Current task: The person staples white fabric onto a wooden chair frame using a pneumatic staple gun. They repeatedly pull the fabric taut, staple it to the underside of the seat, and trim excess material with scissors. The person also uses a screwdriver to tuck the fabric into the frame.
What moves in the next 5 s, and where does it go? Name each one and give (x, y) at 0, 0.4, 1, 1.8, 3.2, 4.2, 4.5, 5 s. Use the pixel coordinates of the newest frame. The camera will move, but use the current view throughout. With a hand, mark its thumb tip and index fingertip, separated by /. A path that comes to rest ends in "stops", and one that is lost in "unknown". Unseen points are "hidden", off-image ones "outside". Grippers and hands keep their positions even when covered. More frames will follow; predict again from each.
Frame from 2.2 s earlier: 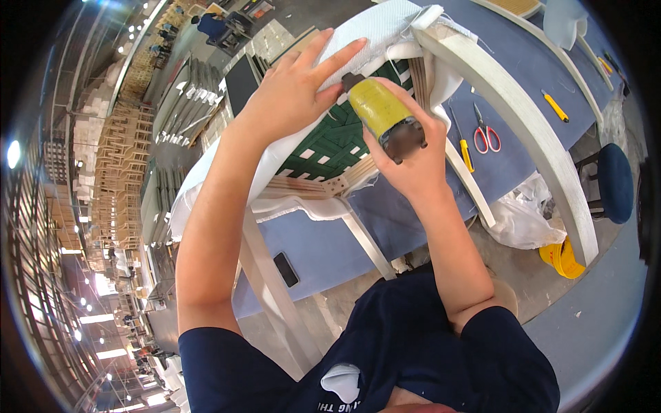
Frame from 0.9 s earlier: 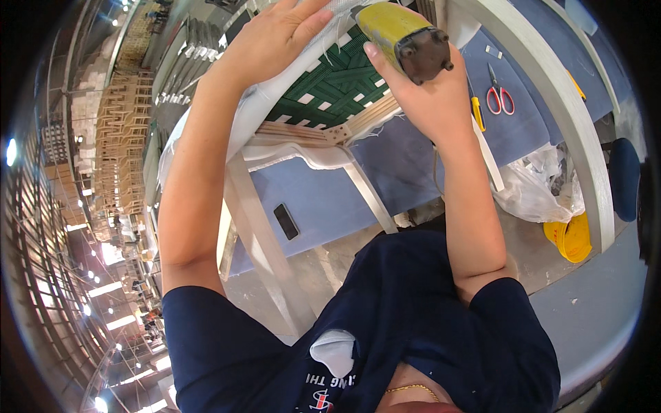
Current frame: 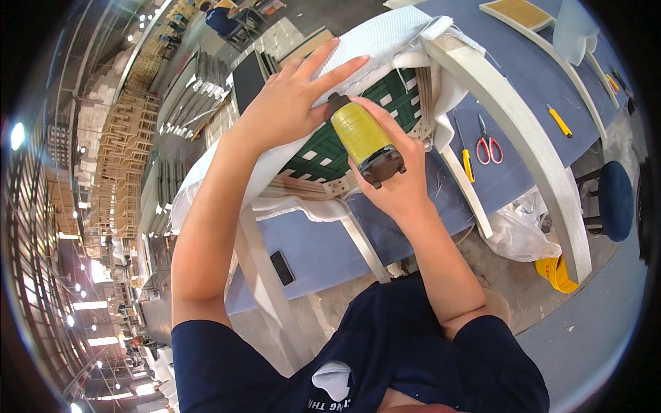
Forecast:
yellow pneumatic staple gun: (365, 139) (394, 118) (391, 119) (356, 146) (348, 155) (407, 149) (393, 143) (336, 169)
white upholstery fabric: (341, 72) (324, 73) (312, 91) (329, 71) (321, 76) (318, 86) (309, 94) (307, 98)
left hand: (318, 105)/(362, 64) (319, 52)/(319, 67) (320, 97)/(337, 57) (310, 118)/(344, 69) (308, 116)/(339, 75) (295, 64)/(293, 84) (302, 102)/(306, 65) (296, 125)/(325, 84)
right hand: (353, 157)/(354, 101) (370, 130)/(380, 81) (366, 135)/(376, 89) (345, 159)/(344, 114) (337, 167)/(339, 117) (378, 151)/(392, 109) (363, 154)/(377, 108) (324, 182)/(324, 133)

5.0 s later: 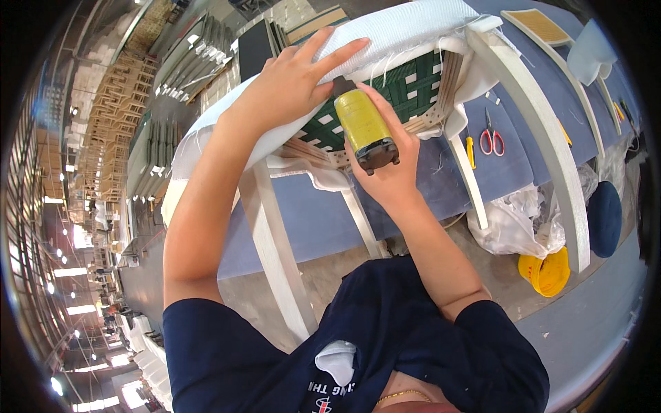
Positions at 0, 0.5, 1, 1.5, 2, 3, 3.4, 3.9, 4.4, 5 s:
yellow pneumatic staple gun: (365, 125) (355, 131) (488, 109) (516, 76) (508, 72) (469, 80) (456, 79) (515, 94) (482, 84) (438, 84)
white upholstery fabric: (346, 54) (353, 46) (353, 53) (358, 43) (374, 45) (376, 37) (373, 38) (358, 43) (368, 39) (371, 39)
left hand: (323, 82)/(362, 47) (310, 91)/(358, 46) outside outside/(366, 6) (408, 38)/(417, 6) (365, 59)/(422, 20) (364, 64)/(420, 20) (366, 12)/(355, 36) (375, 51)/(398, 25) (354, 65)/(402, 37)
right hand: (349, 138)/(360, 88) (340, 144)/(347, 93) (416, 121)/(433, 77) (435, 79)/(456, 49) (434, 83)/(452, 51) (407, 104)/(418, 59) (402, 107)/(409, 60) (424, 119)/(438, 77) (413, 106)/(431, 58) (390, 118)/(404, 64)

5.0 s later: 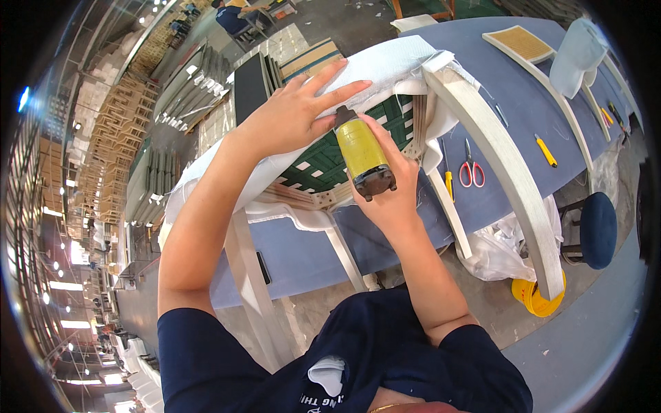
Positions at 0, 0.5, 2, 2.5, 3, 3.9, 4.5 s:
yellow pneumatic staple gun: (362, 154) (358, 157) (519, 158) (494, 166) stops
yellow-handled screwdriver: (448, 178) (448, 178) (448, 178) (447, 179) (422, 236) (253, 251) (264, 221)
white upholstery fabric: (346, 83) (344, 82) (320, 100) (313, 114) (313, 114) (298, 109) (308, 97)
left hand: (323, 117)/(365, 86) (316, 120)/(365, 87) (326, 61)/(315, 62) (243, 132)/(245, 115) (321, 290)/(321, 287) (346, 242)/(331, 221) (329, 224)/(308, 214)
right hand: (352, 169)/(362, 117) (347, 172)/(354, 120) (508, 173)/(524, 155) (444, 189)/(456, 191) (440, 245)/(440, 229) (268, 143)/(248, 116) (281, 146)/(233, 124)

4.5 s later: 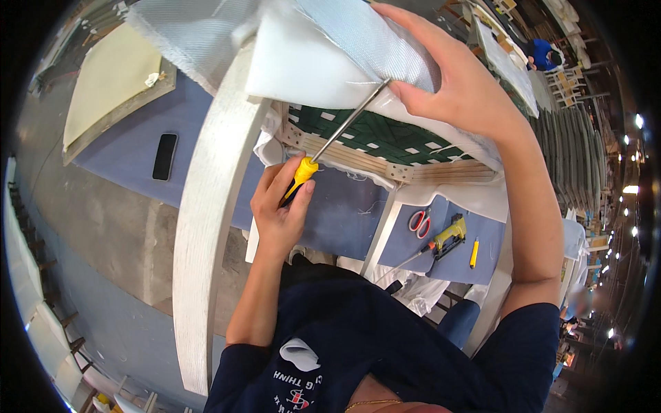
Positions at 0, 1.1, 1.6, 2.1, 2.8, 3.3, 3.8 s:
yellow-handled screwdriver: (315, 160) (306, 160) (299, 151) (326, 148) (340, 140) (330, 141) (269, 229)
white upholstery fabric: (382, 46) (399, 52) (411, 53) (404, 55) (406, 56) (396, 55) (358, 37)
left hand: (310, 183)/(299, 157) (312, 191)/(300, 162) (313, 180)/(302, 155) (328, 174)/(342, 155) (351, 163)/(347, 143) (310, 162)/(337, 166) (269, 237)/(261, 227)
right hand: (401, 89)/(377, 2) (392, 102)/outside (397, 107)/outside (411, 90)/(382, 10) (410, 94)/(381, 11) (406, 94)/(381, 12) (404, 37)/(383, 7)

